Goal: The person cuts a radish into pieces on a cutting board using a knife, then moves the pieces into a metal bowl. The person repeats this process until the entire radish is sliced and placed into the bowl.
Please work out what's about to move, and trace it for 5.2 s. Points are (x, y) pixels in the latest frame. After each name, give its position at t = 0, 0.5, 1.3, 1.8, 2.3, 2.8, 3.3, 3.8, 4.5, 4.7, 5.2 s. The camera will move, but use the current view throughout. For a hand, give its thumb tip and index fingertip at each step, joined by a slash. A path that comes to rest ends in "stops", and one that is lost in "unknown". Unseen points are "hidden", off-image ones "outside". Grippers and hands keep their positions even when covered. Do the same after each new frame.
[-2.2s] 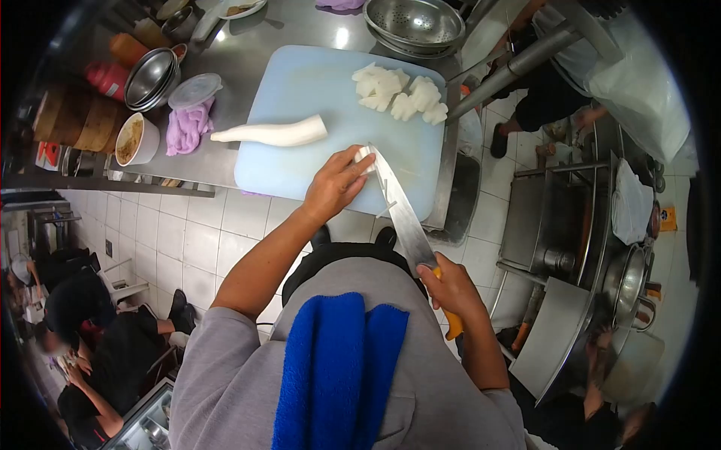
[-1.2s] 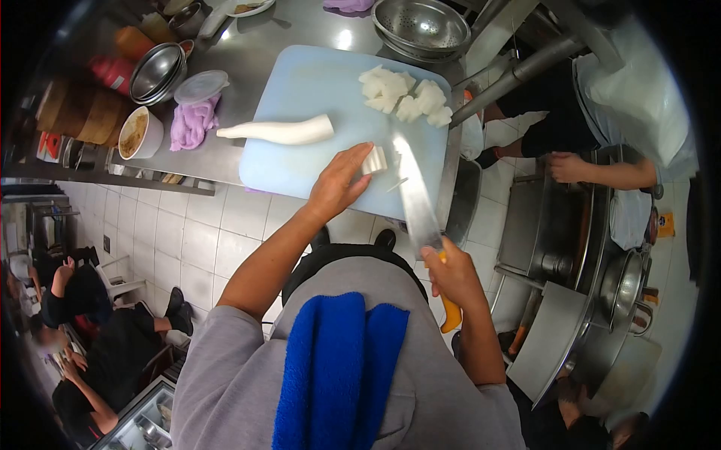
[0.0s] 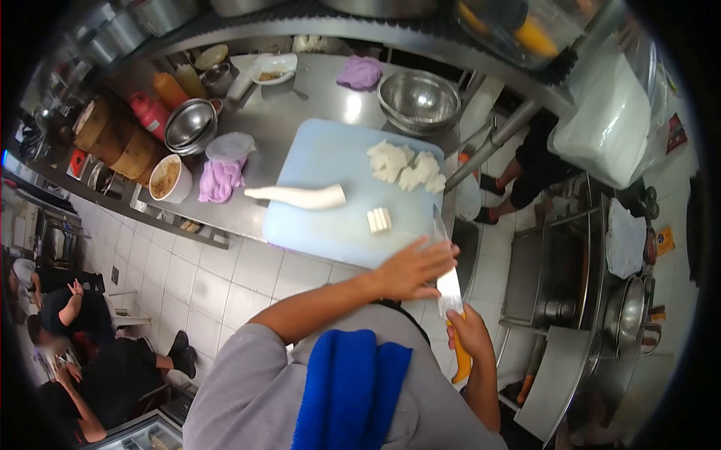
knife with orange handle: (449, 292) (474, 326) (460, 295) (456, 297) (474, 297) (429, 261) (400, 222) (396, 219) (395, 217) (400, 223) (414, 246)
carved white radish piece: (379, 219) (379, 219) (299, 231) (317, 242) (327, 234) (338, 227) (333, 231) (334, 229) (328, 223) (333, 170) (360, 228)
left hand: (435, 296)/(453, 264) (420, 253)/(428, 233) (309, 237)/(299, 210) (322, 242)/(324, 222) (342, 237)/(334, 217) (341, 240)/(337, 217) (337, 244)/(333, 218) (335, 236)/(330, 217) (333, 233)/(325, 206) (339, 182)/(332, 153) (361, 240)/(363, 214)
right hand: (449, 312)/(447, 316) (469, 347)/(467, 352) (452, 312)/(458, 306) (450, 314)/(450, 316) (472, 307)/(471, 311) (440, 284)/(443, 270) (411, 243)/(418, 236) (406, 249)/(412, 234) (412, 259)/(421, 237) (414, 268)/(425, 244) (429, 289)/(435, 267)

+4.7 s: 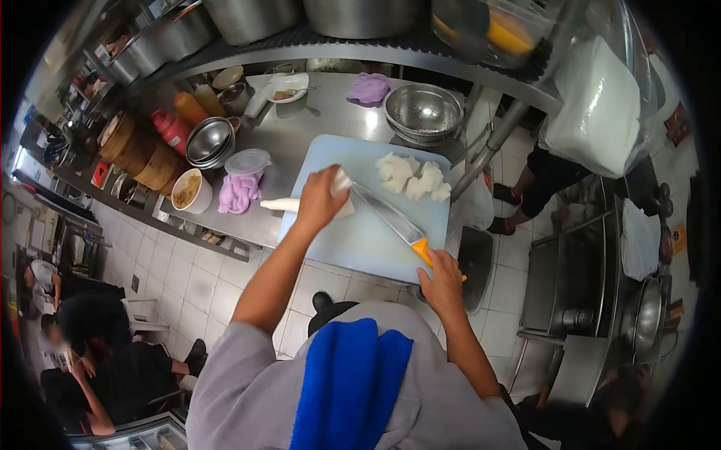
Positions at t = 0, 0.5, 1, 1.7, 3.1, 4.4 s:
knife with orange handle: (406, 231) (419, 252) (421, 259) (412, 278) (410, 284) (405, 278)
carved white radish piece: (340, 181) (367, 235) (363, 233) (374, 228) stops
left hand: (347, 192)/(339, 165) (369, 247)/(370, 222) (346, 242)/(343, 219) (364, 236)/(367, 223) stops
right hand: (421, 273)/(430, 250) (434, 293)/(440, 272) (431, 302)/(438, 283) (419, 317)/(432, 306) (421, 327)/(432, 319) (414, 320)/(427, 319)

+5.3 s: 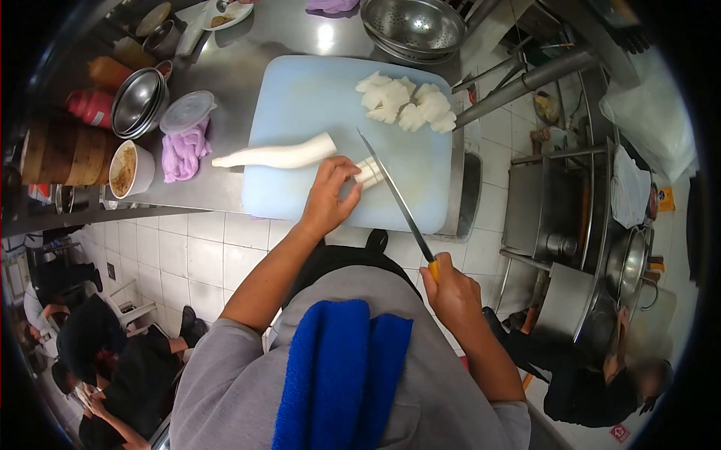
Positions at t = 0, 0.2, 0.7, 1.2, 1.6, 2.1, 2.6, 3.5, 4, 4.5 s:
knife with orange handle: (412, 225) (412, 242) (410, 243) (408, 231) (436, 243) (426, 235) (422, 236) (431, 239) stops
carved white radish piece: (368, 172) (369, 172) (370, 172) (368, 170) (372, 169) (365, 164) (383, 151) (412, 36) stops
carved white radish piece: hidden hidden hidden hidden hidden hidden hidden hidden (395, 123) (381, 168)
left hand: (360, 188)/(358, 174) (359, 186)/(358, 173) (359, 186)/(358, 171) (363, 187)/(356, 165) (375, 185)/(375, 155) (371, 187)/(371, 148) (386, 168)/(382, 140) (415, 64)/(404, 44) (392, 142)/(389, 112) (372, 185)/(376, 166)
right hand: (423, 271)/(438, 268) (426, 289)/(442, 286) (426, 294)/(442, 294) (417, 273)/(433, 266) (437, 286)/(449, 282) (430, 275)/(442, 271) (428, 273)/(441, 270) (435, 278)/(446, 273) (435, 276)/(446, 271) (438, 286)/(453, 277)

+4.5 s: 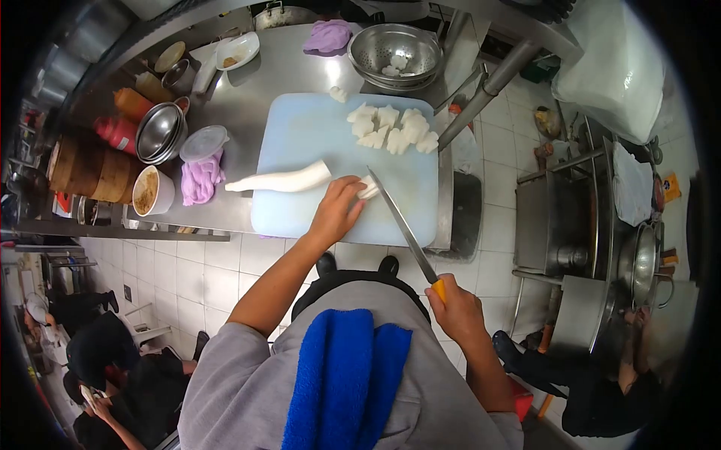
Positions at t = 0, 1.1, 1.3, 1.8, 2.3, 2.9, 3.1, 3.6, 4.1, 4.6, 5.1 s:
knife with orange handle: (417, 251) (401, 227) (407, 226) (409, 242) (403, 234) (403, 243) (393, 232) (425, 251) (425, 217) (467, 240) (448, 258)
carved white radish piece: (368, 187) (368, 186) (367, 185) (368, 185) (368, 185) (368, 185) (368, 186) (367, 186) (378, 136) (395, 62) hidden
left hand: (362, 203)/(364, 186) (361, 201)/(360, 187) (359, 201)/(357, 188) (360, 202)/(360, 187) (359, 203)/(355, 190) (358, 202)/(355, 188) (359, 203)/(355, 190) (359, 206)/(359, 170) (377, 150)/(380, 122) (356, 98)/(351, 84) (361, 164)/(366, 150)
right hand: (427, 292)/(442, 284) (413, 264)/(427, 258) (421, 268)/(436, 263) (431, 292)/(445, 288) (419, 275)/(435, 270) (423, 287)/(437, 284) (409, 272)/(422, 267) (429, 281)/(438, 286) (425, 238)/(438, 235) (464, 268)/(468, 277) (444, 290)/(448, 296)

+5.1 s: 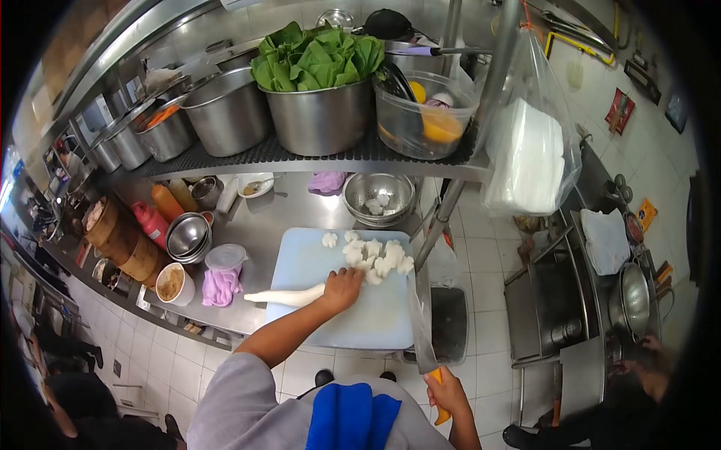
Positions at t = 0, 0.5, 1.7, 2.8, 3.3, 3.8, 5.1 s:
knife with orange handle: (426, 351) (410, 345) (408, 354) (413, 353) (408, 350) (401, 353) (388, 341)
carved white radish piece: (356, 273) (377, 277) (376, 297) hidden hidden hidden hidden
carved white radish piece: hidden hidden hidden (397, 249) (355, 303) stops
left hand: (354, 286)/(357, 275) (364, 294)/(376, 265) (368, 302)/(376, 286) (390, 265)/(405, 250) (358, 312)/(353, 296) (355, 316)/(356, 306) (353, 316)/(352, 307)
right hand: (425, 376)/(431, 381) (413, 362)/(414, 365) (406, 368)/(409, 370) (411, 375)/(418, 380) (409, 375)/(422, 375) (409, 379)/(423, 375) (397, 368)/(411, 366)

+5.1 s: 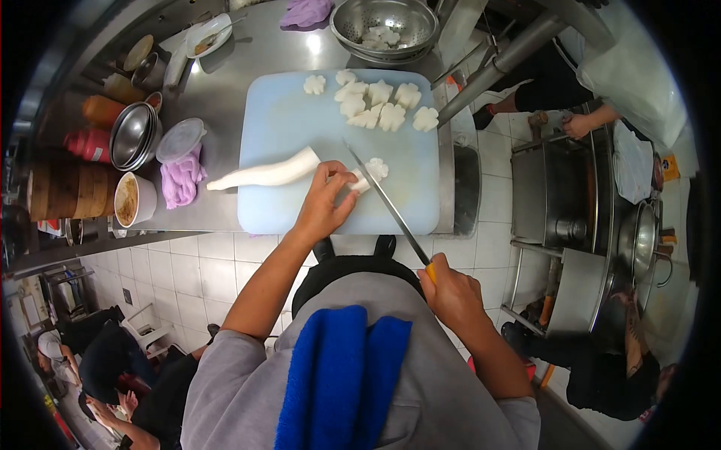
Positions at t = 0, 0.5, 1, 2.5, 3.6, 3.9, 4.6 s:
knife with orange handle: (407, 233) (410, 250) (400, 234) (444, 261) (418, 257) stops
carved white radish piece: (363, 178) (360, 183) (358, 179) (374, 166) (389, 32) hidden hidden
carved white radish piece: (353, 106) (353, 106) (353, 106) (353, 106) (358, 93) (351, 81) (361, 94)
left hand: (356, 195)/(354, 182) (354, 195)/(354, 181) (352, 196)/(346, 182) (380, 169)/(372, 161) (356, 103)/(356, 85) (359, 81)/(346, 68) (341, 116)/(357, 97)
right hand: (419, 274)/(437, 271) (427, 295)/(442, 291) (413, 278)/(430, 274) (445, 291)/(448, 299) (424, 292)/(434, 296) stops

